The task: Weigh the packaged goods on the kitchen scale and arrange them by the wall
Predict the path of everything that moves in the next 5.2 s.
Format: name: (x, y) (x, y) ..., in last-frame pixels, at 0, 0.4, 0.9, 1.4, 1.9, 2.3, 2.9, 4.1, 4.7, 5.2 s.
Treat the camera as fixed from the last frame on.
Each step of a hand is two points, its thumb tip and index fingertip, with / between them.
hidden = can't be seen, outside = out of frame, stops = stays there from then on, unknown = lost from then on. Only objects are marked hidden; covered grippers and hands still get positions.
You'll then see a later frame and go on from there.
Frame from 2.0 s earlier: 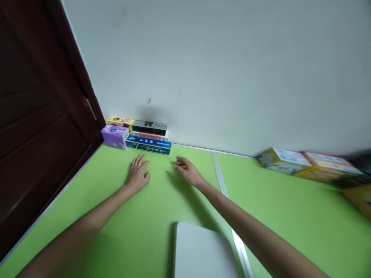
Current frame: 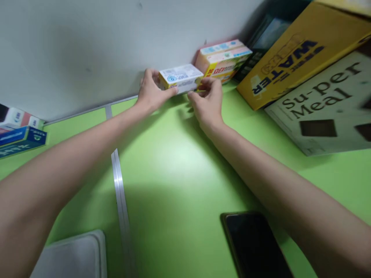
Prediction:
yellow and white soap box: (181, 78) (111, 197) outside outside outside outside outside outside stops
blue and white soap box: (176, 89) (176, 89) (176, 89) (176, 89) (176, 89) (176, 89) (176, 89) (176, 89) (178, 82) (154, 139)
left hand: (172, 90)/(160, 77) (84, 203)/(90, 200) outside/(20, 277) outside outside outside outside (128, 231)/(140, 213) (172, 99)/(171, 77) (146, 157)/(132, 123)
right hand: (189, 91)/(196, 82) (113, 201)/(135, 194) outside outside outside outside outside (157, 210)/(139, 201) (185, 96)/(192, 76) (171, 146)/(171, 131)

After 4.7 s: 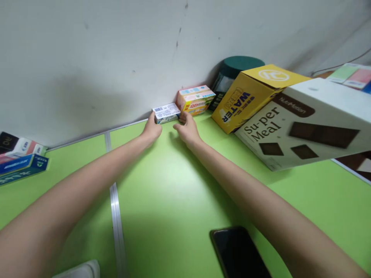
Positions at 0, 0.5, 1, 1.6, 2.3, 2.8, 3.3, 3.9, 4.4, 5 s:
blue and white soap box: (166, 114) (149, 161) outside outside outside outside outside stops
orange soap pack: (196, 100) (196, 100) (196, 100) (196, 100) (196, 100) (196, 100) (196, 100) (196, 100) (196, 100) (190, 117)
left hand: (162, 128)/(160, 110) (141, 179)/(130, 148) outside outside outside (3, 176)/outside (3, 225)/(15, 209) outside (174, 148)/(174, 120) (181, 145)/(174, 118)
right hand: (172, 125)/(177, 110) (163, 168)/(162, 155) outside outside outside (2, 136)/(0, 125) outside unknown

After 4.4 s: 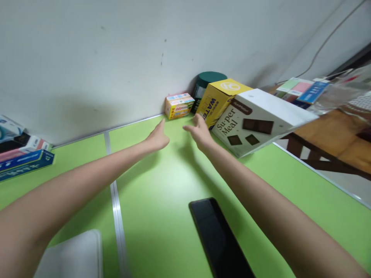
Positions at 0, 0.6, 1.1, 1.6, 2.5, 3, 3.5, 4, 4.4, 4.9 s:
orange soap pack: (179, 106) (177, 118) (145, 201) outside outside outside outside stops
left hand: (163, 142)/(163, 120) (168, 139)/(163, 119) (125, 244)/(128, 187) unknown
right hand: (180, 126)/(188, 112) (179, 131)/(183, 121) (141, 226)/(133, 192) outside outside outside outside outside outside (236, 177)/(242, 159)

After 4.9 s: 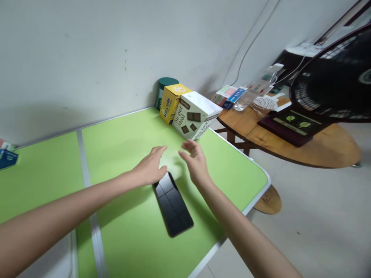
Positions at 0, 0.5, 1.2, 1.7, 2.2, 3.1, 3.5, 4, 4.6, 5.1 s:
white Super Meal box: (195, 116) (198, 118) (71, 202) (43, 243) outside outside outside outside hidden hidden
left hand: (166, 167)/(165, 148) (156, 167)/(158, 153) outside/(10, 211) outside outside outside outside outside (66, 268)/(73, 275) (172, 140)/(167, 121)
right hand: (179, 151)/(185, 140) (193, 134)/(207, 125) (68, 252)/(69, 198) (67, 268)/(56, 202) outside outside outside outside (80, 265)/outside (175, 136)/(178, 125)

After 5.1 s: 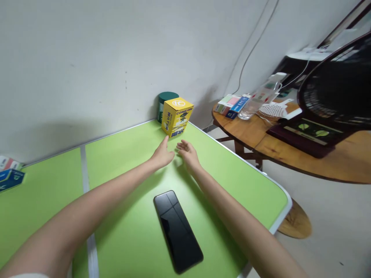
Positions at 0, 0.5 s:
left hand: (174, 155)/(168, 136) (169, 140)/(159, 121)
right hand: (177, 151)/(179, 139) (178, 134)/(179, 126)

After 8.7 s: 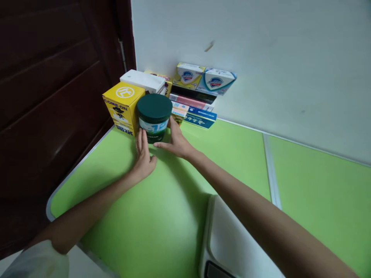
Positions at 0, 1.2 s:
green lidded canister: (154, 117) (177, 124)
left hand: (153, 158)/(144, 130) (215, 237)/(204, 208)
right hand: (152, 145)/(167, 116) outside/(269, 255)

